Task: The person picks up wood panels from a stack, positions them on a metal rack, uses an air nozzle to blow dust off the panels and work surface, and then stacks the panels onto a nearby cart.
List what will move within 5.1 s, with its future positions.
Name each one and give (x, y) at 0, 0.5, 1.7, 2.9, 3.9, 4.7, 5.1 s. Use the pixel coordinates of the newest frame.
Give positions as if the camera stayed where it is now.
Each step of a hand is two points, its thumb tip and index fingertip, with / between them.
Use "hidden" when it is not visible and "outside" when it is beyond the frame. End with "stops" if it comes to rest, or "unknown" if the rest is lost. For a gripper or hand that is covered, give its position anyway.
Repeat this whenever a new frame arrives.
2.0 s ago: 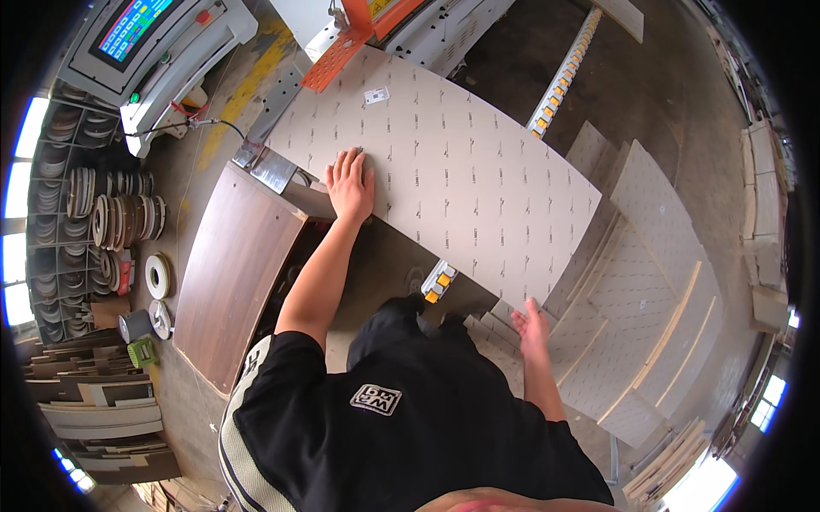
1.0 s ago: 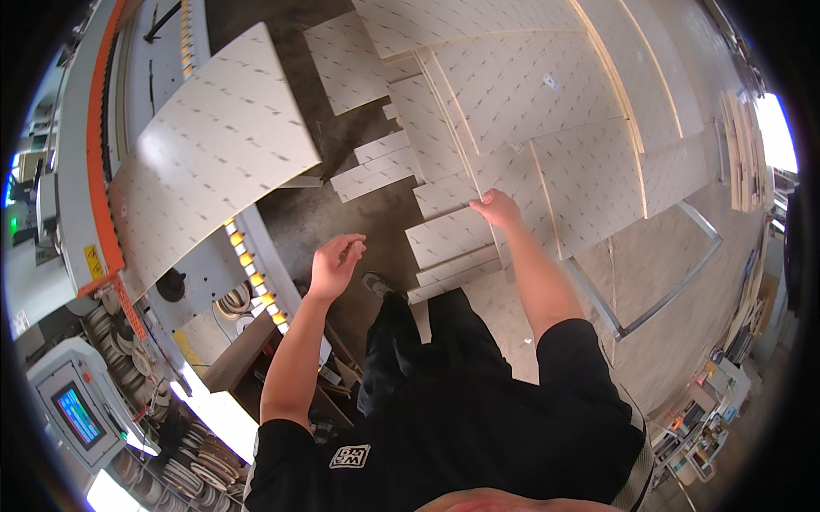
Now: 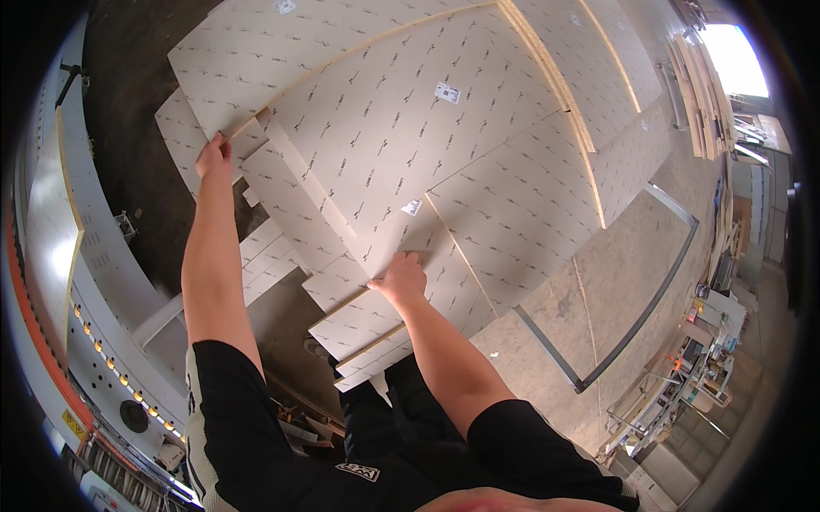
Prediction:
beige film-covered wood panel: (288, 45) (321, 125) (246, 381) (190, 481) (204, 484) (58, 264) (58, 264)
left hand: (216, 132)/(214, 134) (278, 265)/(284, 262) (220, 449)/(230, 439) (218, 481)/(204, 481) (240, 494)/(222, 482) (358, 501)/(360, 491) (388, 491)/(388, 480)
right hand: (373, 286)/(399, 264) (374, 286)/(399, 265) (405, 237)/(392, 239) (345, 426)/(347, 420) (313, 426)/(324, 413) (430, 456)/(438, 434) (472, 445)/(462, 444)

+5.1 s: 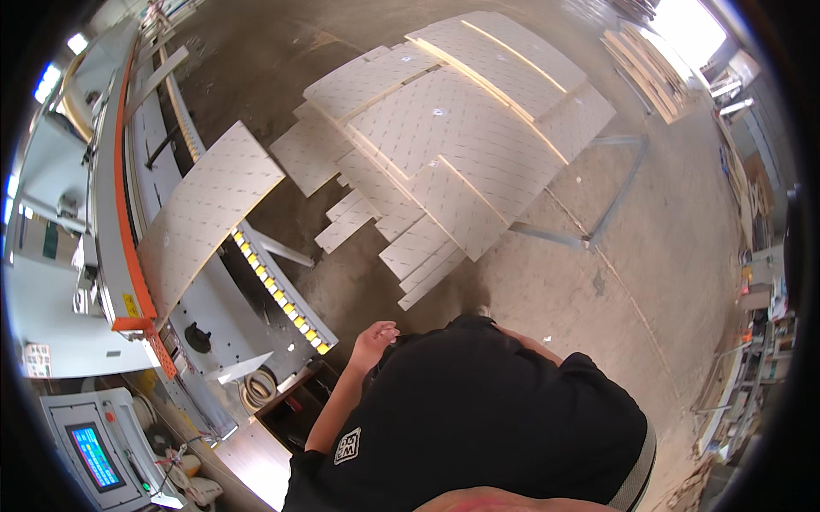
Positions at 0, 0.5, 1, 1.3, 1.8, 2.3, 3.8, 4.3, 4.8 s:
beige film-covered wood panel: (487, 64) (487, 64) (487, 64) (487, 64) (479, 86) (475, 96) (519, 144) (449, 192) (384, 282)
left hand: (391, 331)/(394, 326) (489, 301)/(487, 299) (494, 241)/(493, 245) (514, 175)/(512, 183) (519, 127)/(516, 130) (508, 137)/(506, 142) (510, 141)/(515, 142) (504, 224)/(499, 212) (441, 337)/(431, 321)
right hand: (495, 325)/(489, 341) (558, 295)/(553, 299) (593, 204)/(592, 207) (589, 205)/(590, 207) (589, 209)/(594, 210) (588, 212)/(592, 212) (605, 174)/(594, 174) (596, 205)/(584, 211) (532, 219)/(527, 230)

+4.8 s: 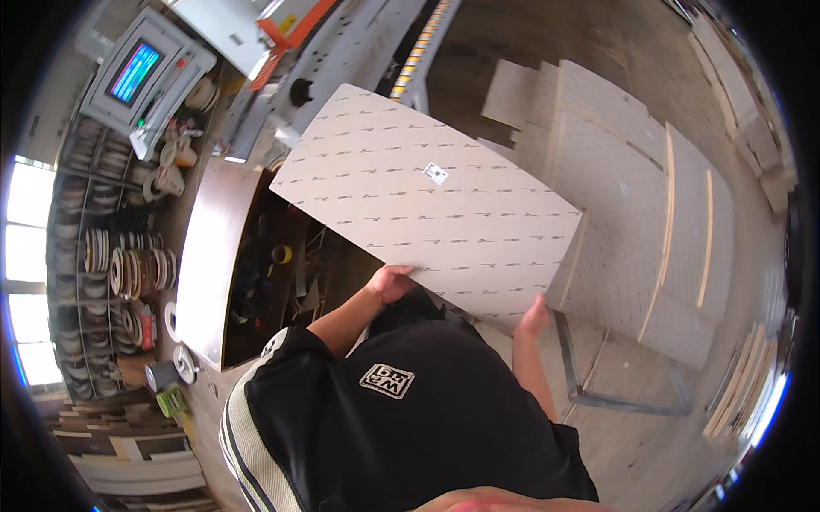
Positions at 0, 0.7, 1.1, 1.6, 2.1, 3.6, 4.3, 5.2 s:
beige film-covered wood panel: (429, 205) (361, 154) (364, 159) (358, 157) (352, 145) (355, 150) stops
long-nozzle air blow gun with hose: hidden (188, 131) (190, 133) (186, 156) (250, 156) (244, 248) (248, 267) (225, 245)
left hand: (410, 267)/(419, 254) (241, 166)/(245, 168) (205, 133)/(203, 139) (197, 168)/(191, 168) (260, 168)/(254, 170) (253, 264)/(245, 261) (258, 282)/(252, 278) (239, 248)/(240, 254)
right hand: (543, 293)/(533, 295) (500, 200)/(497, 207) (504, 215)/(507, 222) (494, 220)/(497, 231) (487, 219)/(487, 226) (484, 210)/(478, 219) (484, 209)/(480, 222) (486, 203)/(480, 213)

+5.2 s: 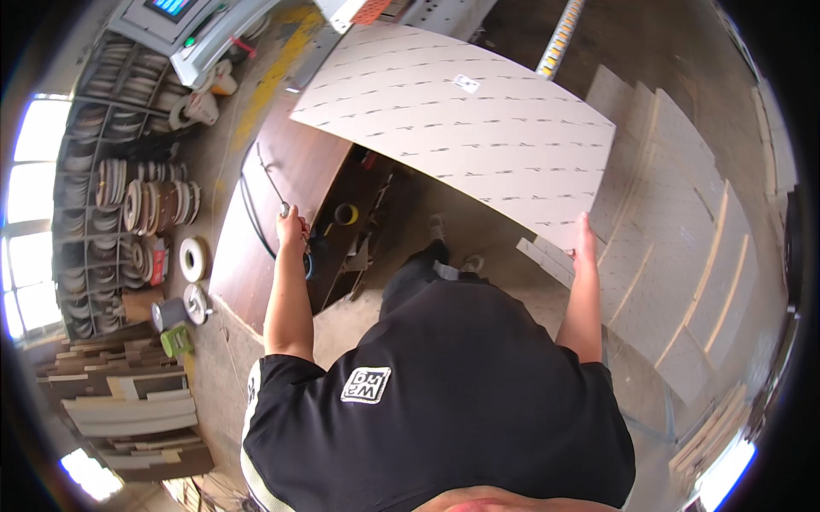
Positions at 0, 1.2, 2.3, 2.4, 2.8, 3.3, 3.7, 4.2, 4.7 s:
beige film-covered wood panel: (459, 122) (468, 130) (471, 113) (470, 115) (728, 172) stops
long-nozzle air blow gun with hose: (283, 205) (347, 165) (374, 141) (373, 140) (263, 162) (195, 149) hidden hidden hidden
left hand: (294, 205)/(293, 212) (361, 169)/(362, 172) (390, 146)/(389, 137) (388, 147)/(388, 137) (265, 170)/(261, 164) (213, 143)/(208, 142) (228, 150)/(232, 154) (497, 361)/(503, 355) (530, 367)/(528, 365)
right hand: (582, 212)/(569, 217) (579, 212)/(565, 214) (572, 203)/(563, 206) (570, 201)/(560, 205) (584, 231)/(574, 232) (465, 345)/(462, 349) (456, 365)/(446, 366) (474, 379)/(466, 379) (547, 426)/(542, 425)

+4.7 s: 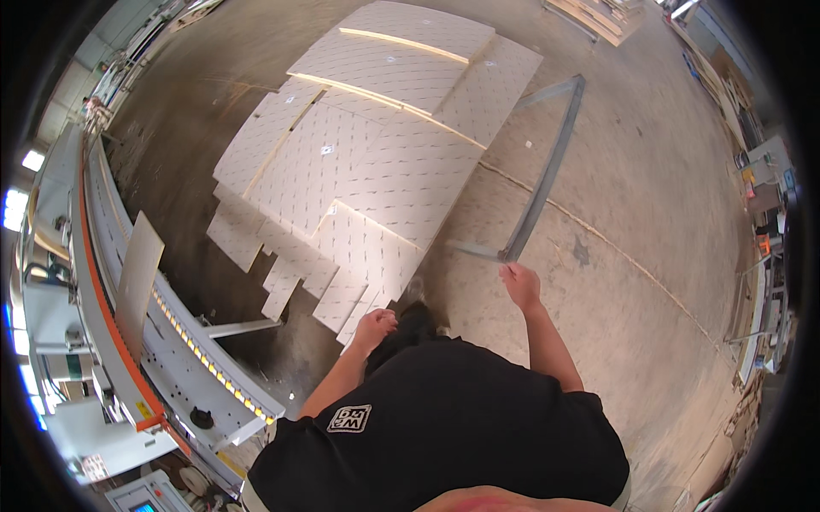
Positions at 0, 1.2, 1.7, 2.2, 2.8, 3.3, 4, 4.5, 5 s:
beige film-covered wood panel: (378, 70) (397, 65) (393, 75) (409, 85) (409, 88) (324, 186) (267, 398) (254, 393) (269, 379)
left hand: (391, 316)/(394, 316) (421, 131)/(399, 131) (404, 134)/(405, 140) (433, 178)/(435, 179) (392, 158)/(400, 157) (364, 264)/(369, 251) (337, 410)/(335, 396) (284, 445)/(292, 445) (220, 483)/(223, 487)
right hand: (503, 269)/(505, 275) (508, 215)/(515, 216) (511, 225)/(520, 234) (491, 202)/(494, 208) (504, 159)/(497, 173) (504, 218)/(495, 223) (405, 290)/(407, 294) (315, 304)/(332, 304) (327, 297)/(345, 290)

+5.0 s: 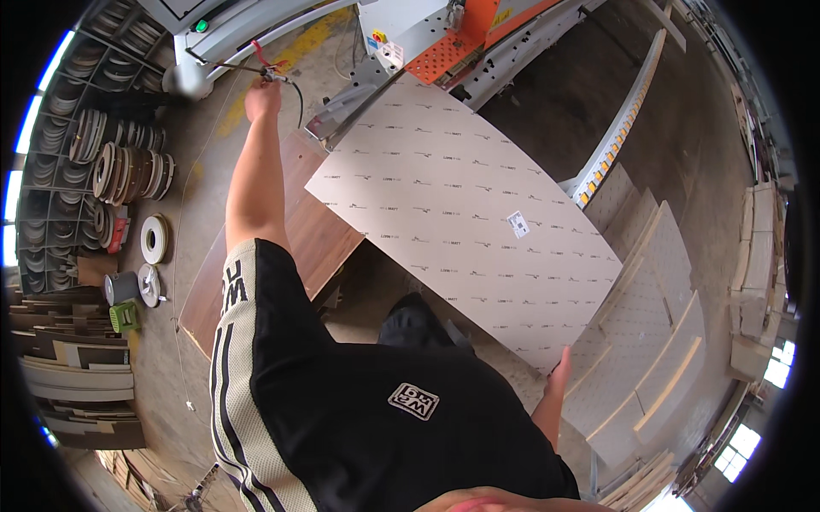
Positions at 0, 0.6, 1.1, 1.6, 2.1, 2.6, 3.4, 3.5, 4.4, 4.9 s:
long-nozzle air blow gun with hose: (260, 73) (299, 167) (487, 301) (339, 305) (303, 342) (405, 409) (406, 369) (401, 365) (413, 270) (393, 287)
left hand: (274, 81)/(265, 83) (291, 165)/(278, 157) (449, 281)/(441, 268) (320, 284)/(310, 280) (291, 317)/(280, 312) (377, 385)/(373, 374) (381, 362)/(382, 358) (376, 359)/(376, 356) (407, 272)/(404, 255) (404, 265)/(403, 251)
right hand: (568, 346)/(559, 344) (557, 353)/(548, 353) (556, 352)/(542, 350) (555, 349)/(542, 346) (557, 342)/(547, 339) (560, 340)/(546, 340) (562, 341)/(548, 342) (559, 344)/(544, 343) (545, 339)/(538, 335) (551, 326)/(540, 322)

